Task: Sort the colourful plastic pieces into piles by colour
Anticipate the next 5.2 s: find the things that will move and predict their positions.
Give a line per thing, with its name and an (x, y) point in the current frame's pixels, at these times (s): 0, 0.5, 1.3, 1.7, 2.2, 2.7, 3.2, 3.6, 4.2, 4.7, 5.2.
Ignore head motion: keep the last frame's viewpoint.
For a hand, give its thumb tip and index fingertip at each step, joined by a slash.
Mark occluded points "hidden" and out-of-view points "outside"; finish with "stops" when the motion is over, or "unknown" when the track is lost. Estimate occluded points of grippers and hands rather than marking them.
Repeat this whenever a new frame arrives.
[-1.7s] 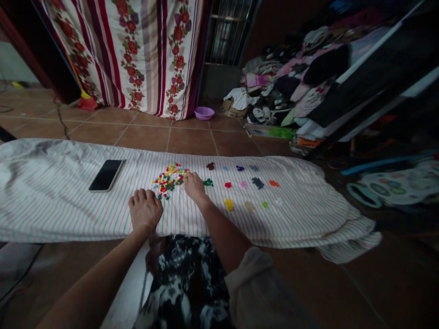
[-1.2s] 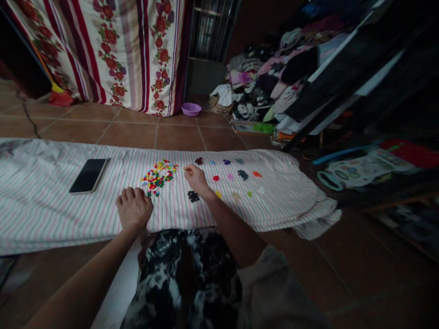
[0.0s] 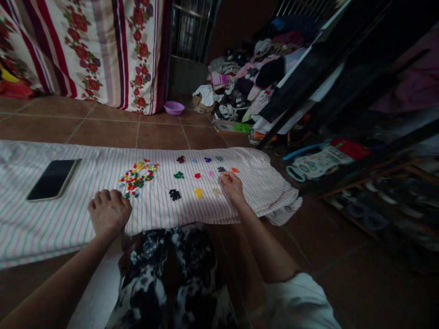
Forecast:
lime green plastic piece: (220, 176) (230, 189) (228, 190) (230, 191) (231, 189) hidden hidden hidden hidden hidden hidden
dark green plastic piece: hidden hidden hidden hidden hidden hidden hidden hidden (154, 172) (157, 176) (178, 178)
right hand: (222, 176)/(221, 175) (234, 192)/(231, 190) (227, 190)/(226, 188) (229, 190)/(227, 189) (230, 190)/(227, 186) (234, 186)/(232, 182) (168, 179)/(162, 177) (156, 177)/(149, 176) (155, 175)/(150, 174) (160, 179)/(155, 175) (183, 182)/(176, 179)

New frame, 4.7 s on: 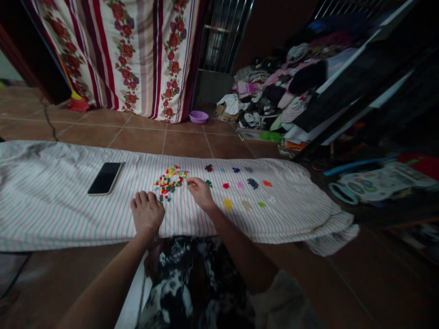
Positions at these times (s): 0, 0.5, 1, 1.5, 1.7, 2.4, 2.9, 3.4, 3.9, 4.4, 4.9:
dark green plastic piece: (188, 184) (208, 188) (214, 182) (212, 183) (212, 183) hidden hidden hidden hidden hidden hidden
dark green plastic piece: hidden hidden hidden hidden hidden hidden (181, 182) (195, 177) (206, 179) (203, 180) hidden
right hand: (191, 187)/(186, 183) (213, 192)/(206, 189) (217, 186)/(211, 180) (216, 186)/(210, 181) (217, 185)/(210, 181) (185, 184)/(179, 183) (184, 185)/(179, 184) (199, 180)/(192, 178) (210, 180)/(202, 181) (208, 183)/(200, 181) (204, 190)/(202, 181)

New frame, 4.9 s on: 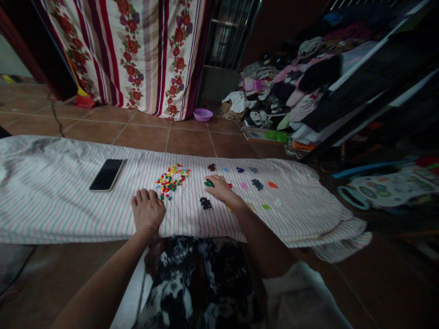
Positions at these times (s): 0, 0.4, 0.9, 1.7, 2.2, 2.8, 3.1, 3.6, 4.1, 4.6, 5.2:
lime green plastic piece: hidden hidden hidden hidden hidden hidden (186, 175) (187, 175) (213, 177) (252, 189) (266, 202)
right hand: (207, 189)/(204, 180) (207, 187)/(204, 180) (206, 187)/(201, 180) (211, 179)/(203, 178) (198, 176)/(192, 175) (188, 178)/(185, 177) (188, 178)/(185, 178) (190, 178)/(188, 178) (216, 180)/(212, 179) (256, 192)/(250, 189) (269, 207)/(264, 201)

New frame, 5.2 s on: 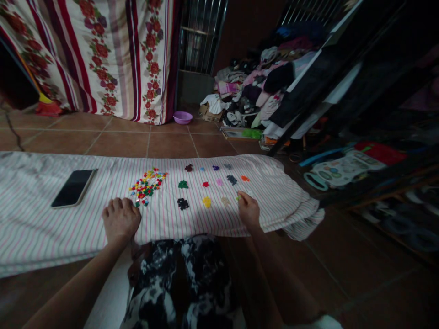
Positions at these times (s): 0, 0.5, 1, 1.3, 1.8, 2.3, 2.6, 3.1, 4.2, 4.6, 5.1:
dark green plastic piece: hidden hidden hidden hidden hidden hidden hidden hidden (147, 202) (148, 203) (178, 180)
right hand: (242, 199)/(238, 194) (238, 200)/(235, 197) (240, 201)/(237, 195) (240, 201)/(238, 195) (243, 202)/(240, 195) (246, 205)/(242, 196) (246, 205)/(242, 196) (240, 199)/(235, 192) (147, 205)/(144, 203) (148, 206)/(143, 204) (180, 184)/(176, 181)

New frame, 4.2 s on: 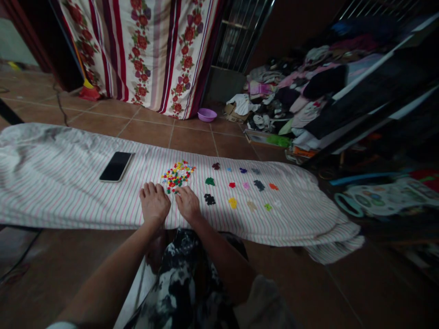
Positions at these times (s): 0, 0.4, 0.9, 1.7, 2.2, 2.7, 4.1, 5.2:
dark green plastic piece: (176, 192) (178, 192) (208, 177) (215, 183) (215, 184) hidden hidden hidden
dark green plastic piece: hidden hidden hidden hidden hidden hidden (169, 191) (186, 183)
right hand: (177, 195)/(174, 192) (178, 196)/(174, 193) (209, 180)/(206, 177) (217, 185)/(213, 183) (218, 187)/(212, 180) (219, 188)/(213, 179) (169, 195)/(169, 190) (190, 186)/(185, 183)

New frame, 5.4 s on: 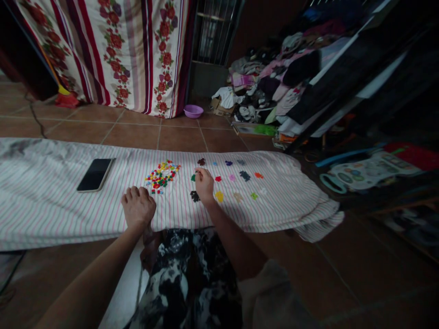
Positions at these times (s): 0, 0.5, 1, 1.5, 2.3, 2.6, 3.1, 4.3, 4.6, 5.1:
dark green plastic piece: hidden hidden hidden hidden hidden hidden (167, 183) (197, 169) (200, 170) (197, 173)
right hand: (198, 175)/(193, 170) (203, 181)/(196, 173) (204, 181)/(199, 171) (202, 177)/(197, 169) (164, 186)/(164, 184) (166, 185)/(165, 182) (169, 185)/(164, 179) (201, 172)/(194, 168) (202, 172)/(196, 171) (201, 174)/(194, 172)

